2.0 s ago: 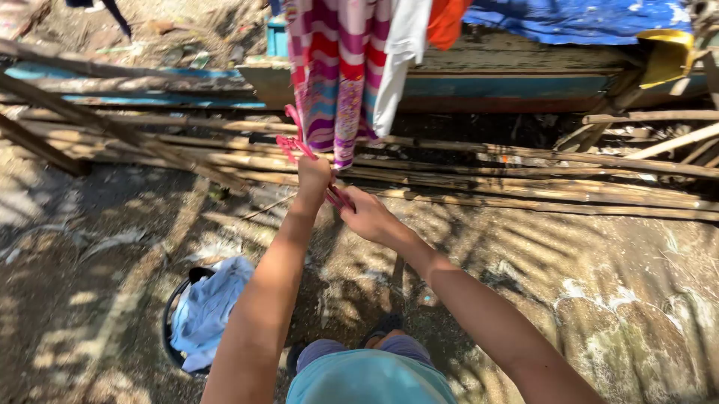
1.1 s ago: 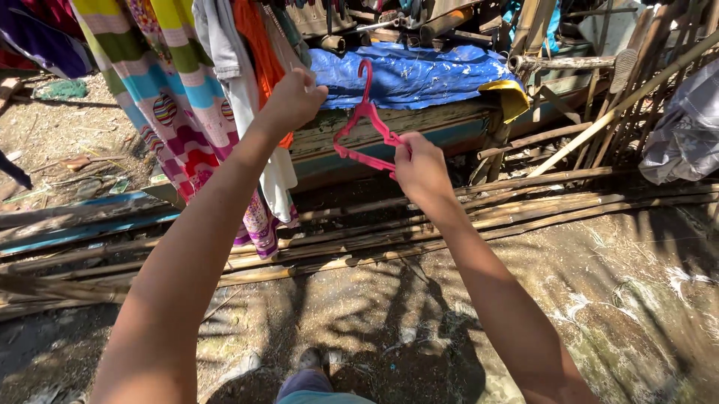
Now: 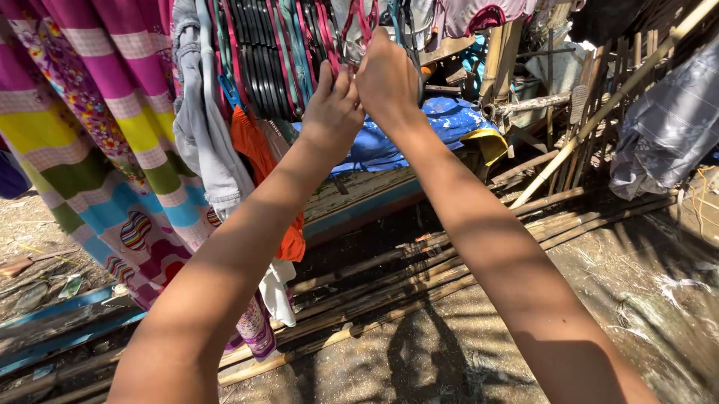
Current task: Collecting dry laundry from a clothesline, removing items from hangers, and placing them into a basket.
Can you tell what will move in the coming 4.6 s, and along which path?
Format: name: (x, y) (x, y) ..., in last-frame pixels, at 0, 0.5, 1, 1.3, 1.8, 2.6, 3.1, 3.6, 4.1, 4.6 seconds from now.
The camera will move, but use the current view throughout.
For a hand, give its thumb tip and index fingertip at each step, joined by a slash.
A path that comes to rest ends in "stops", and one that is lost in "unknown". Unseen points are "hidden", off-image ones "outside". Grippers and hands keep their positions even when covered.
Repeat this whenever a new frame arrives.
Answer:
pink plastic hanger: (359, 20) (386, 49) hidden hidden hidden hidden hidden hidden hidden hidden
grey leaf-patterned sheet: (672, 123) (672, 123) (672, 123) (672, 123) (672, 123) (672, 123) (672, 123) (672, 123) (672, 123) outside
bunch of empty plastic hangers: (281, 58) (291, 78) (339, 95) hidden hidden hidden hidden hidden hidden hidden
left hand: (349, 125)/(357, 93) (353, 131)/(362, 94) (432, 243)/(434, 234) (525, 279)/(520, 264) (697, 269)/(693, 236) outside outside outside outside outside
right hand: (369, 49)/(375, 47) (362, 90)/(365, 73) (457, 219)/(452, 217) (567, 277)/(560, 278) outside outside outside outside outside outside

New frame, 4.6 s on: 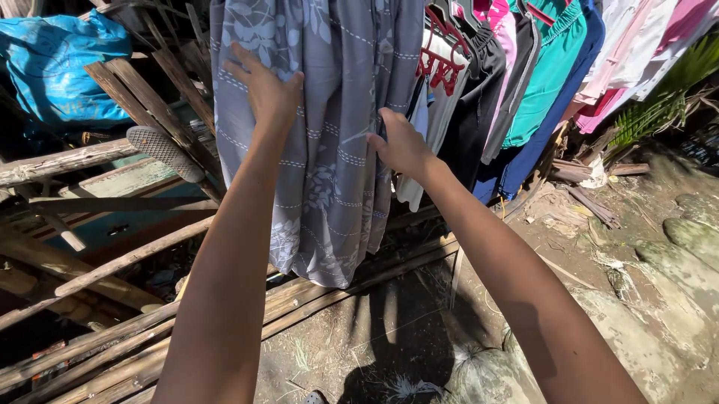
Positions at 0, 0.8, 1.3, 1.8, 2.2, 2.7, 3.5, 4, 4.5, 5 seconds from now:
grey leaf-patterned sheet: (318, 129) (302, 145) (292, 139) (282, 133) (283, 135) (289, 134) (273, 129) (263, 124) (269, 119) (259, 129)
left hand: (298, 77)/(232, 44) (150, 54)/(112, 27) unknown
right hand: (367, 137)/(382, 108) (321, 48)/(312, 38) (296, 53)/(305, 16) (321, 36)/(319, 31) (344, 32)/(352, 24) (382, 13)/(381, 13) (376, 2)/outside outside outside outside

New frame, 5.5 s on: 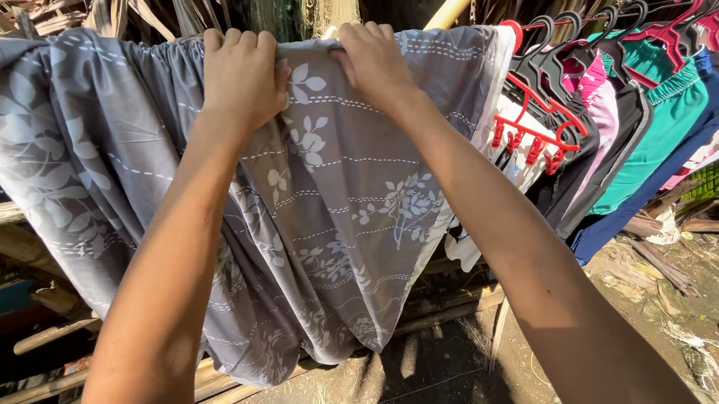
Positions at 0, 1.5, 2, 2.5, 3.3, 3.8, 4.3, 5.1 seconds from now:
grey leaf-patterned sheet: (258, 202) hidden hidden (257, 181) stops
red clip hanger with small garments: (534, 129) (534, 129) (534, 129) (464, 116) (524, 80) stops
white garment on a hanger: hidden hidden hidden (482, 183) (592, 144) (586, 159) (552, 160) (658, 160)
black shorts: (556, 185) (556, 185) (556, 185) (556, 185) (614, 138) (535, 135) (535, 151) (565, 173)
pink patterned shorts on a hanger: (601, 112) (601, 112) (601, 112) (601, 112) (601, 112) (601, 112) (601, 112) (567, 102)

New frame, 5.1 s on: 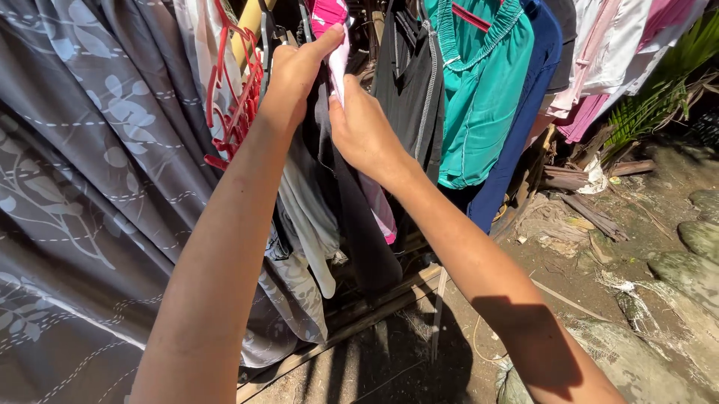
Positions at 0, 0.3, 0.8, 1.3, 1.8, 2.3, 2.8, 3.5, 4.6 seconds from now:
black shorts: (351, 202) (317, 206) (297, 212) (321, 202) (308, 202) (318, 183) (332, 256) outside outside
pink patterned shorts on a hanger: (351, 123) (337, 144) (330, 144) (340, 172) (331, 175) (345, 141) (357, 199) (210, 366) outside
dark grey shorts with white stitching on a hanger: (407, 101) (407, 101) (384, 154) (375, 227) (358, 212) (369, 183) (379, 259) (295, 358) outside
left hand: (336, 34)/(336, 56) (318, 68)/(316, 77) (312, 65)/(310, 73) (340, 60)/(332, 68) (327, 68)/(317, 81) (295, 58)/(278, 43) (338, 93)/(320, 94) (212, 234)/(240, 251) outside
right hand: (336, 94)/(343, 93) (353, 81)/(370, 26) (388, 61)/(396, 60) (332, 96)/(330, 92) (299, 107)/(305, 79) (312, 57)/(316, 45) (329, 170)/(328, 130) (197, 403)/(226, 318) outside

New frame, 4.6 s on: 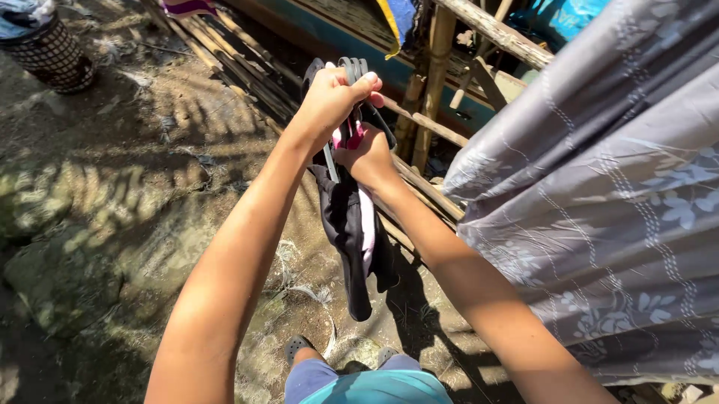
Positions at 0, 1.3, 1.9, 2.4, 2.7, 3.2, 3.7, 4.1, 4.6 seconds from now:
black shorts: (343, 224) (132, 89) (66, 33) outside outside outside outside outside outside
pink patterned shorts on a hanger: (364, 202) (162, 70) (96, 13) outside outside outside outside outside outside
dark grey shorts with white stitching on a hanger: (384, 247) (173, 94) hidden hidden hidden outside outside outside outside
left hand: (375, 76)/(379, 91) outside outside outside outside outside outside outside outside
right hand: (334, 155)/(344, 136) (115, 36)/(107, 25) outside outside outside outside outside outside outside

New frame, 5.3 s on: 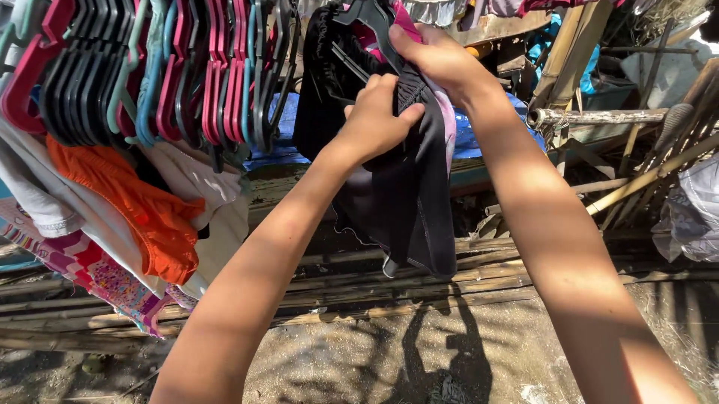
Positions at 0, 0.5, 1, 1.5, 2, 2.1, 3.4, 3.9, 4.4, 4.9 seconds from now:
black shorts: (393, 168) (396, 176) (374, 197) (337, 207) (350, 262) (337, 288) outside outside outside outside
pink patterned shorts on a hanger: (444, 107) (326, 151) (326, 151) (326, 151) (326, 151) (326, 151) (326, 151) hidden hidden hidden
dark grey shorts with white stitching on a hanger: (391, 258) (383, 239) (372, 214) (354, 174) (354, 174) (354, 174) (354, 174) (354, 174) (354, 174) hidden
left hand: (421, 107)/(398, 92) (420, 96)/(432, 75) (391, 101)/(404, 99) (384, 26)/(392, 39) unknown
right hand: (391, 40)/(404, 35) (426, 107)/(444, 73) (404, 124)/(418, 138) (365, 207)/(382, 216) (352, 181)/(340, 184) (348, 198)/(338, 198) outside outside outside outside

